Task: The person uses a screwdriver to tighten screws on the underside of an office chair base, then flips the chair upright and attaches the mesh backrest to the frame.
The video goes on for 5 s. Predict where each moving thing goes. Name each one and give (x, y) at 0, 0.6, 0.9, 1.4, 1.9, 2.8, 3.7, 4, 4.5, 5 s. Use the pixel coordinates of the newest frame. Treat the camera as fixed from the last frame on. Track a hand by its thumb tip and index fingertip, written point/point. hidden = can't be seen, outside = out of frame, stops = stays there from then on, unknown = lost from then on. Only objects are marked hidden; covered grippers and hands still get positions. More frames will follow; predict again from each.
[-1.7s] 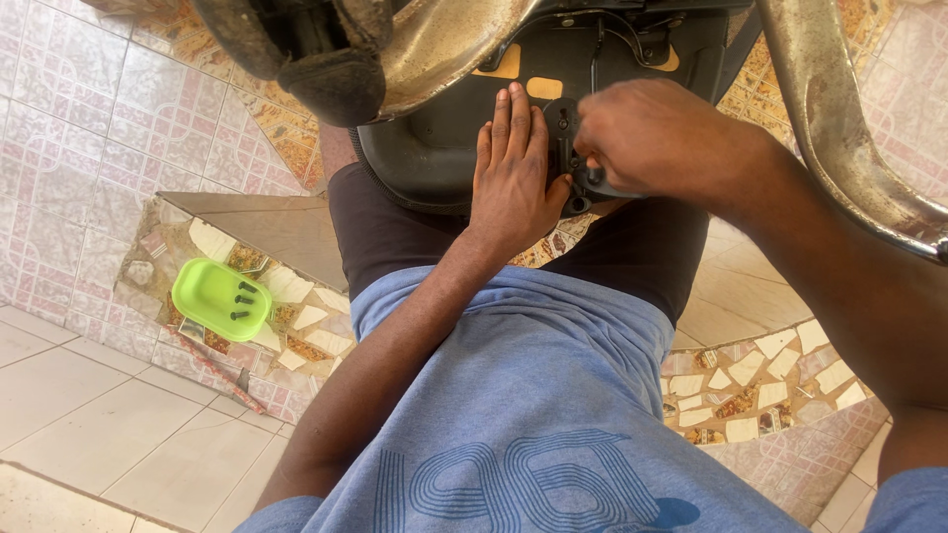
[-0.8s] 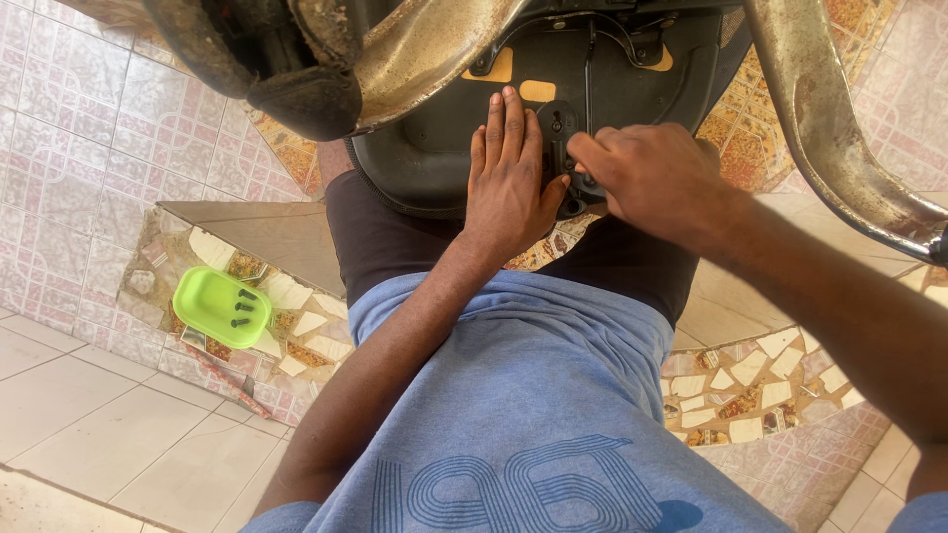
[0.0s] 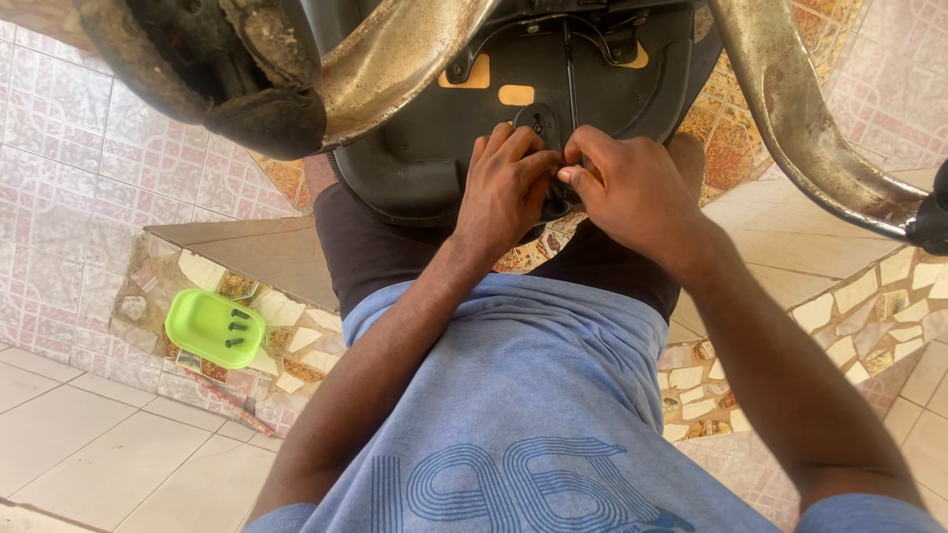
left hand: (550, 169)/(557, 160) (542, 181)/(557, 159) (552, 184)/(559, 159) (549, 186)/(562, 158) (551, 184)/(566, 158) (559, 183)/(561, 156) (570, 183)/(563, 140) (567, 185)/(562, 134) (564, 169)/(560, 151) (566, 171)/(561, 156)
right hand: (562, 173)/(578, 164) (595, 191)/(572, 158) (601, 187)/(573, 157) (585, 198)/(593, 169) (551, 180)/(586, 163) (576, 126)/(593, 176) (578, 178)/(596, 153) (577, 170)/(604, 162) (564, 161)/(595, 180) (566, 174)/(600, 187)

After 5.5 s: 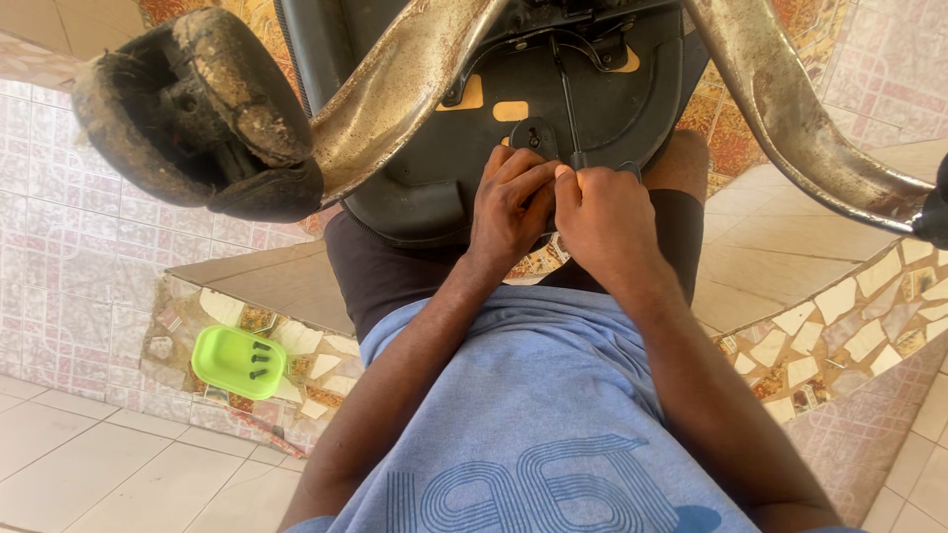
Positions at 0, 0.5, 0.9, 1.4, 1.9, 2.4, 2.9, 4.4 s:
right hand: (559, 167)/(578, 206) (583, 214)/(587, 186) (577, 210)/(591, 174) (550, 174)/(586, 175) (552, 145)/(586, 180) (586, 199)/(577, 167) (581, 193)/(594, 160) (566, 192)/(604, 195)

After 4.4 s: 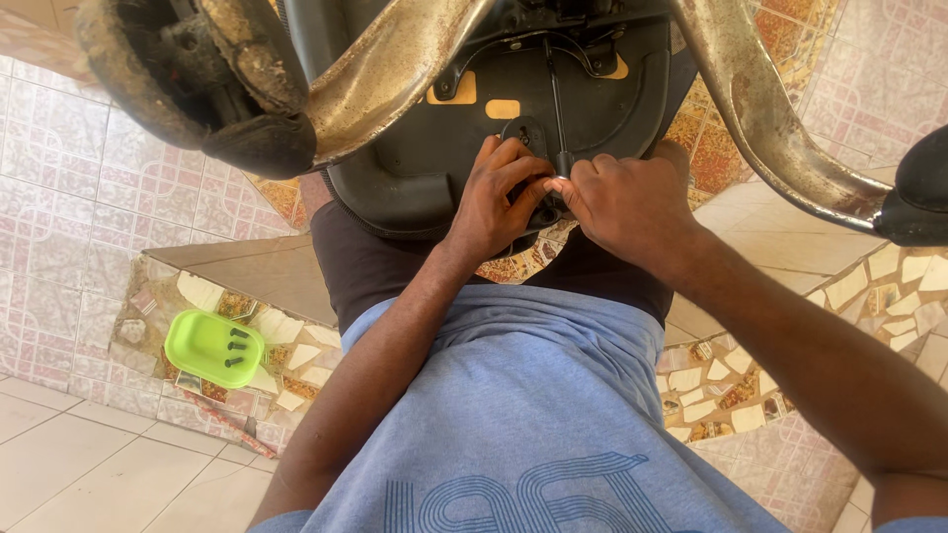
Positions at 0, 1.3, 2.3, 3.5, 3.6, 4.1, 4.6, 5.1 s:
silver L-shaped hex key: (548, 179) (556, 184) hidden (600, 177) (598, 177) (578, 190) (527, 192) (515, 196)
left hand: (553, 182)/(548, 171) (552, 178)/(553, 165) (542, 180)/(549, 180) (560, 254)/(549, 223) (562, 248)/(551, 225) (556, 252)/(541, 224) (517, 214)/(510, 188) (515, 214)/(509, 186)
right hand: (555, 188)/(592, 192) (569, 203)/(550, 172) (549, 184)/(568, 188) (615, 184)/(610, 197) (611, 188)/(609, 199) (599, 193)/(596, 214) (541, 193)/(548, 189) (524, 197)/(523, 199)

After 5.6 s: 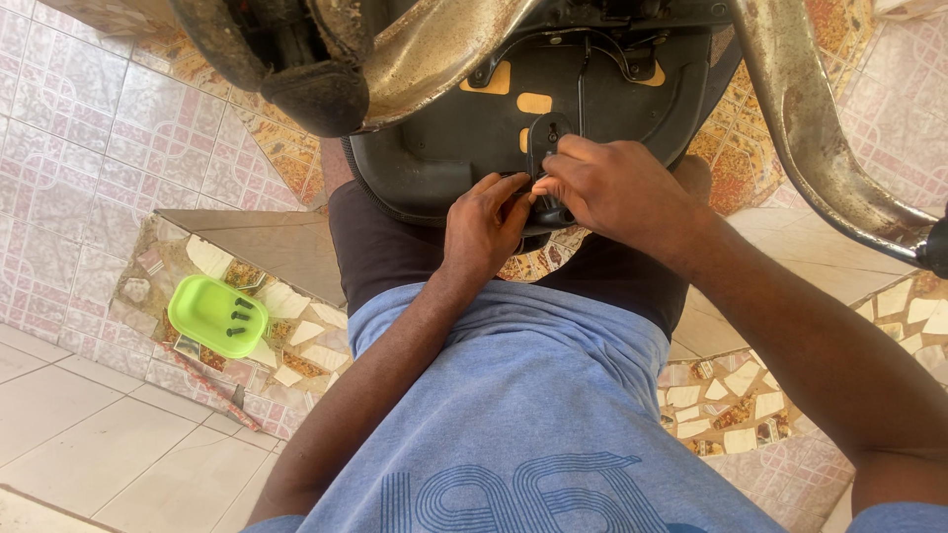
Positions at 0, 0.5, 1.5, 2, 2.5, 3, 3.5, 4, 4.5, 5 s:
silver L-shaped hex key: (535, 185) (539, 180) (548, 171) (548, 173) (548, 175) (554, 158) (561, 138) (557, 134) (563, 112) (551, 132)
left hand: (533, 197)/(526, 175) (545, 189)/(538, 174) (541, 178)/(539, 175) (537, 177)/(539, 174) (538, 193)/(529, 152) (538, 194)/(534, 159) (537, 194)/(533, 147) stops
right hand: (534, 195)/(551, 174) (533, 179)/(560, 183) (565, 181)/(539, 149) (552, 183)/(559, 151) (554, 186)/(582, 165) (538, 180)/(577, 189) (573, 140)/(584, 129) (566, 139)/(584, 126) (572, 135)/(572, 119) (584, 132)/(594, 124)

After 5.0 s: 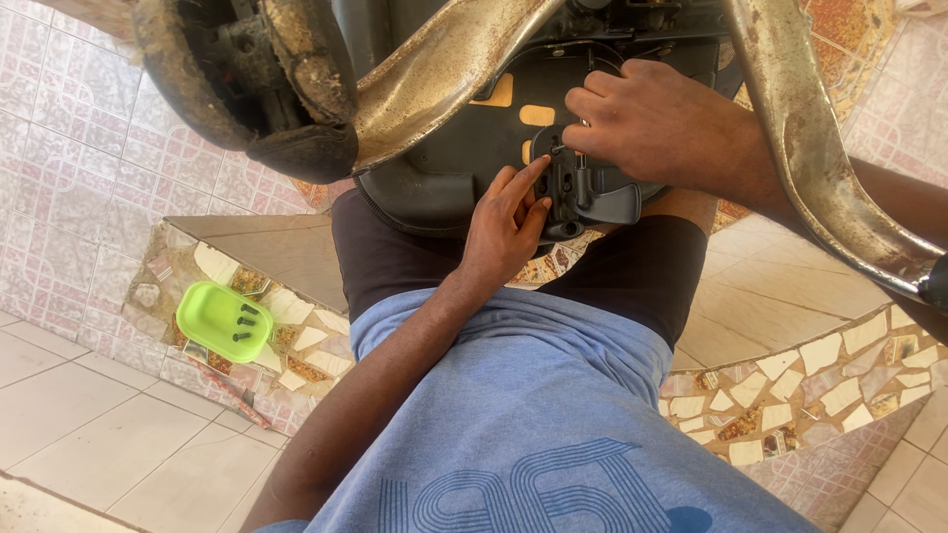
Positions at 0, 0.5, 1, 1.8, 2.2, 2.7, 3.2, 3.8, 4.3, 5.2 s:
silver L-shaped hex key: (560, 147) hidden hidden (538, 133) (557, 160) (546, 158) (552, 164) (551, 166) (552, 155) (552, 141)
left hand: (546, 203)/(546, 157) (546, 201)/(546, 157) (545, 202)/(546, 157) (543, 192)/(526, 141) (551, 176)/(541, 185) (546, 171)/(534, 194) (553, 177)/(537, 197) (545, 176)/(542, 177) (529, 183)/(532, 171) (529, 135)/(547, 124)
right hand: (594, 147)/(605, 139) (582, 151)/(574, 145) (579, 137)/(581, 125) (547, 124)/(574, 116) (567, 140)/(567, 108) (593, 133)/(589, 122) (569, 152)/(556, 142) (552, 149)/(555, 144) (582, 157)/(572, 128) (586, 155)/(569, 127)

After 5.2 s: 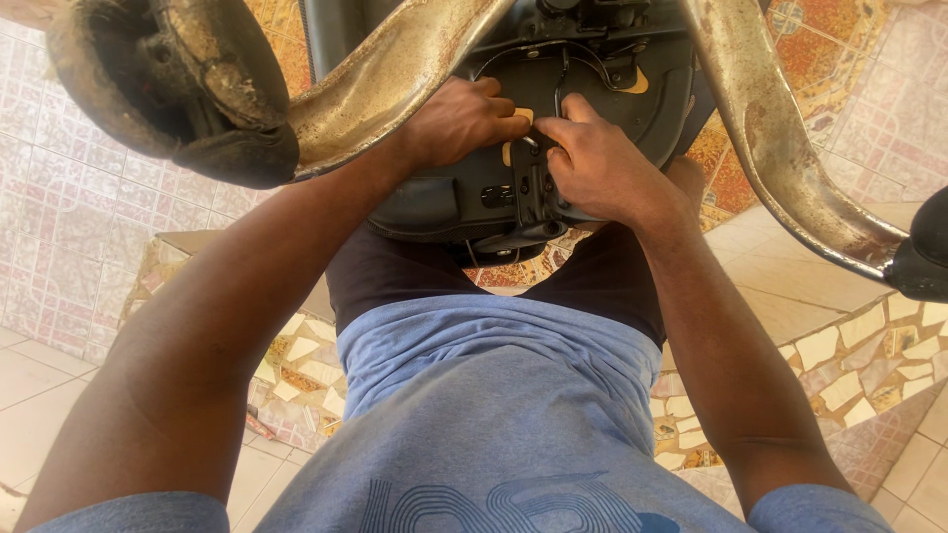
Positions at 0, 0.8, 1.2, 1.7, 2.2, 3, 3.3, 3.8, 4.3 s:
silver L-shaped hex key: (527, 139) (517, 157) (531, 159) (524, 153) (530, 155) (528, 140) (527, 140) (486, 129) (559, 188)
left hand: (504, 134)/(522, 123) (516, 170)/(510, 181) (530, 178)/(518, 186) (517, 170)/(512, 171) (502, 181)/(506, 161) (493, 142)/(523, 124) (495, 140)/(514, 128) (481, 160)/(495, 146) (551, 234)/(543, 162)
right hand: (558, 152)/(541, 125) (554, 154)/(538, 122) (558, 153)/(541, 122) (555, 154)/(539, 126) (553, 152)/(541, 139) (558, 153)/(542, 133) (553, 148)/(540, 136) (642, 168)/(643, 149) (553, 200)/(555, 167)

